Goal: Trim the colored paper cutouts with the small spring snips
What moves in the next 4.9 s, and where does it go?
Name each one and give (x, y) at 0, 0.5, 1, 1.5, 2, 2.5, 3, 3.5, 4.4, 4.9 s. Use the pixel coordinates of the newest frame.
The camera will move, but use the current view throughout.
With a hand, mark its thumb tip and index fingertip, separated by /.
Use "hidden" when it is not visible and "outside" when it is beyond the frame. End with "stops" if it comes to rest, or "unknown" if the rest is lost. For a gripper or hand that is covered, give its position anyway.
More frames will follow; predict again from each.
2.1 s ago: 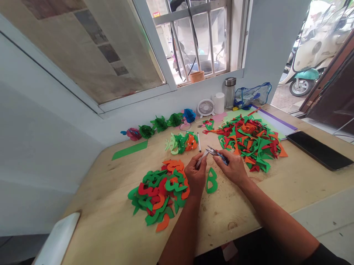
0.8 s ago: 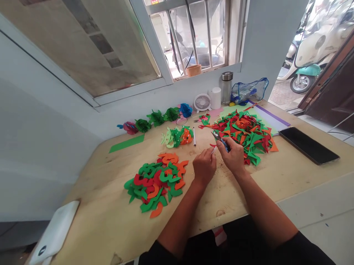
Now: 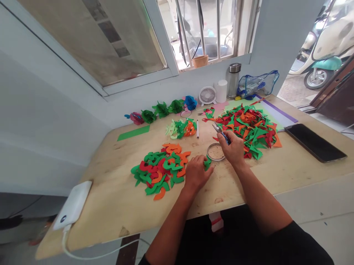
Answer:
small blue-handled spring snips: (222, 132) (218, 135) (213, 139) (206, 143) (204, 147) (204, 147) (203, 147) (200, 146) stops
left hand: (210, 165)/(207, 163) (207, 166)/(204, 163) (201, 166)/(202, 168) (192, 143)/(195, 142) (193, 145)/(194, 145) (190, 144)/(190, 145) (186, 142)/(185, 140) (180, 142)/(183, 140) (181, 142)/(188, 146) (185, 142)/(191, 142)
right hand: (218, 134)/(219, 137) (215, 137)/(216, 139) (209, 141)/(213, 142) (203, 147)/(208, 145) (200, 151)/(205, 147) (200, 151)/(205, 148) (200, 150)/(203, 150) (201, 150)/(203, 153) stops

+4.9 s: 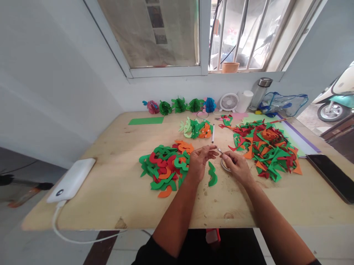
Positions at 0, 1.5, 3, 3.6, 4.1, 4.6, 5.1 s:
small blue-handled spring snips: (221, 152) (219, 161) (220, 161) (222, 161) (222, 158) (228, 155) hidden
left hand: (210, 147)/(214, 148) (204, 144)/(208, 138) (211, 148)/(210, 141) (216, 156)/(215, 142) (213, 153)/(211, 141) (211, 151)/(209, 142) (214, 151)/(214, 145)
right hand: (223, 156)/(221, 162) (217, 163)/(218, 168) (217, 163)/(219, 164) (217, 163)/(221, 163) (219, 160)/(223, 160) (226, 157)/(231, 158) (223, 156)/(222, 158)

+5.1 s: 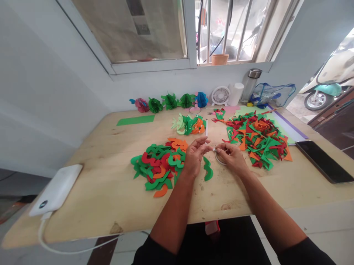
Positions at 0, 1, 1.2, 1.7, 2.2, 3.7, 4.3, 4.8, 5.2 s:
wavy green paper cutout: (208, 169) (208, 169) (207, 169) (210, 155) (205, 150) (207, 150) (206, 149) (209, 152) (208, 150)
left hand: (208, 146)/(207, 139) (197, 142)/(195, 138) (195, 142)/(193, 138) (196, 139)/(197, 139) (200, 139)/(206, 139) (209, 144)/(212, 146) (208, 142)/(210, 148) (213, 145)/(214, 151) (213, 146)/(212, 144)
right hand: (217, 150)/(217, 152) (211, 158)/(211, 158) (208, 162)/(207, 157) (211, 149)/(213, 143) (209, 145)/(212, 138) (210, 147)/(212, 140) (215, 143)/(215, 139) (214, 144)/(215, 138) (216, 142)/(216, 139)

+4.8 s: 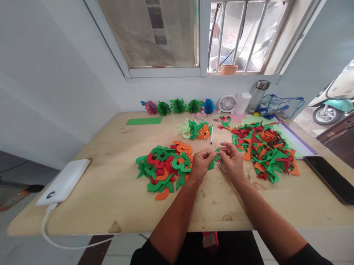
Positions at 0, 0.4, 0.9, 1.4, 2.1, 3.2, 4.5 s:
left hand: (218, 152)/(219, 158) (218, 153)/(218, 151) (217, 152)/(218, 150) (217, 152)/(218, 150) (217, 153)/(218, 151) (218, 154)/(219, 154) (217, 154)/(218, 152)
right hand: (219, 151)/(221, 145) (222, 149)/(222, 146) (220, 150)/(218, 152) (221, 151)/(220, 154) (220, 153)/(219, 154) (220, 153)/(219, 155) (221, 150)/(220, 151)

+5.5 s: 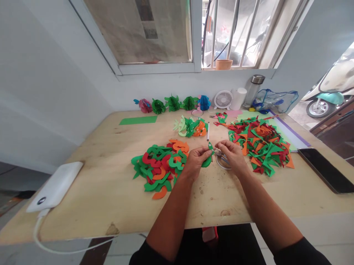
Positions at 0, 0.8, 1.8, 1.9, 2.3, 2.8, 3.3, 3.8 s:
wavy green paper cutout: (209, 155) (207, 155) (207, 156) (207, 156) (205, 155) (205, 154) (204, 154) (201, 154)
left hand: (215, 152)/(216, 151) (212, 150)/(213, 152) (212, 149)/(213, 149) (212, 150)/(213, 150) (211, 148)/(210, 151) (210, 147)/(209, 148) (209, 147)/(209, 147) (208, 149)/(206, 144)
right hand: (218, 144)/(217, 148) (216, 148)/(216, 151) (213, 148)/(215, 150) (214, 148)/(215, 150) (215, 147)/(216, 150) (214, 148)/(215, 153) (211, 150)/(214, 156) (211, 152)/(214, 155)

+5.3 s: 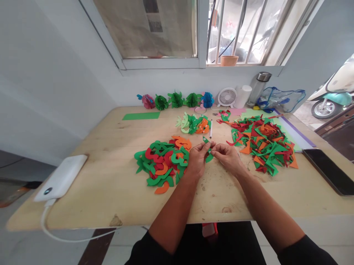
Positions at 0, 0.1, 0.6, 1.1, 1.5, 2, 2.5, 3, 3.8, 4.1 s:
wavy green paper cutout: (208, 150) (209, 149) (212, 147) stops
right hand: (211, 152)/(213, 156) (212, 150)/(214, 154) (215, 149)/(216, 150) (215, 150)/(216, 150) (215, 148)/(216, 150) (215, 148)/(216, 150) (217, 148)/(217, 150) (216, 148)/(217, 149) (217, 148)/(213, 150) (217, 148)/(213, 149)

